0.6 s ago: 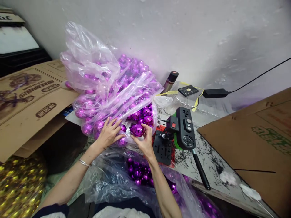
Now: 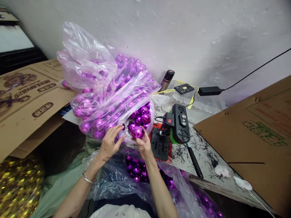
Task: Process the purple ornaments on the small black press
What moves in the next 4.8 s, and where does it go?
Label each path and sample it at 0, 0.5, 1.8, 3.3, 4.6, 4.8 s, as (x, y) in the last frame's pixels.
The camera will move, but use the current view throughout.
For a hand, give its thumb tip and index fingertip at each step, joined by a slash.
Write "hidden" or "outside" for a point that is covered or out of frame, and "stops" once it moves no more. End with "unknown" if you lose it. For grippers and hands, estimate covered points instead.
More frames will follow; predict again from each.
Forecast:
black press lever handle: (196, 163) (196, 163) (196, 163) (196, 167) (181, 168) (176, 167)
purple faceted ball ornament: (136, 136) (136, 146) (154, 138) (160, 144) stops
left hand: (123, 135)/(125, 127) (135, 151)/(135, 138) (157, 140)/(150, 133) (162, 150)/(160, 138) stops

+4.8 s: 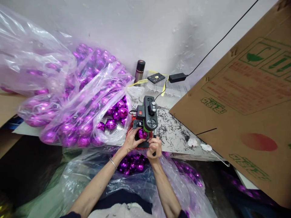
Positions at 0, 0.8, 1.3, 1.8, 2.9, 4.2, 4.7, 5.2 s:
black press lever handle: (154, 150) (163, 147) (167, 143) (165, 144) (158, 151) (163, 147) (162, 147) (166, 144)
purple faceted ball ornament: hidden hidden (122, 124) (139, 134) (143, 135) hidden hidden hidden
purple faceted ball ornament: hidden hidden hidden (112, 126) (112, 126) (109, 127) (117, 129) (126, 131)
left hand: (144, 138)/(142, 128) (124, 116)/(122, 109) (119, 122)/(122, 118) (142, 138)/(139, 128) (146, 138)/(142, 129) (110, 128)/(111, 125) (120, 127)/(115, 119) (124, 129)/(127, 127)
right hand: (156, 145)/(150, 148) (162, 138)/(154, 147) (166, 132)/(158, 143) (164, 134)/(156, 143) (158, 145)/(150, 148) (161, 138)/(154, 146) (161, 139)/(153, 147) (165, 133)/(157, 143)

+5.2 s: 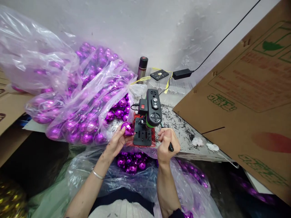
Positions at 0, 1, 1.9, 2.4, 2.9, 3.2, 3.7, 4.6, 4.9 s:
black press lever handle: (169, 143) (168, 145) (161, 148) (160, 149) (162, 149) (166, 146) (164, 146) (169, 144) (167, 146)
purple faceted ball ornament: (127, 129) (145, 131) (145, 132) (145, 132) (145, 132) (138, 146) hidden hidden hidden
purple faceted ball ornament: hidden hidden hidden hidden hidden hidden (129, 118) (143, 131) (144, 133)
left hand: (126, 127)/(129, 125) (146, 137)/(142, 127) (146, 138)/(144, 127) (147, 138)/(144, 127) (148, 138)/(145, 126) (141, 154)/(139, 140) (132, 122)/(130, 114) (145, 136)/(142, 126) (147, 138)/(143, 127)
right hand: (167, 131)/(158, 142) (164, 134)/(158, 143) (161, 143)/(152, 147) (161, 144)/(153, 146) (164, 139)/(155, 147) (165, 135)/(158, 145) (163, 137)/(156, 146) (166, 133)/(158, 142) (164, 136)/(156, 144)

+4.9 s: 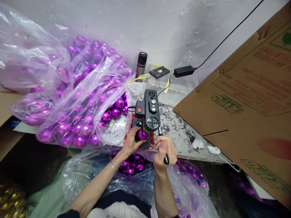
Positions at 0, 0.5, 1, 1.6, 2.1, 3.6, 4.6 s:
black press lever handle: (165, 154) (158, 155) (153, 155) (161, 154) (161, 154) (160, 155) (153, 154)
left hand: (145, 139)/(141, 129) (145, 139)/(141, 129) (145, 138)/(141, 128) (124, 141)/(126, 132) (123, 113)/(117, 106) (145, 139)/(141, 128) (146, 138)/(142, 128)
right hand: (161, 143)/(153, 151) (159, 150)/(149, 152) (155, 149)/(147, 152) (160, 144)/(152, 152) (160, 144)/(151, 152) (159, 147)/(150, 152) (155, 150)/(148, 151)

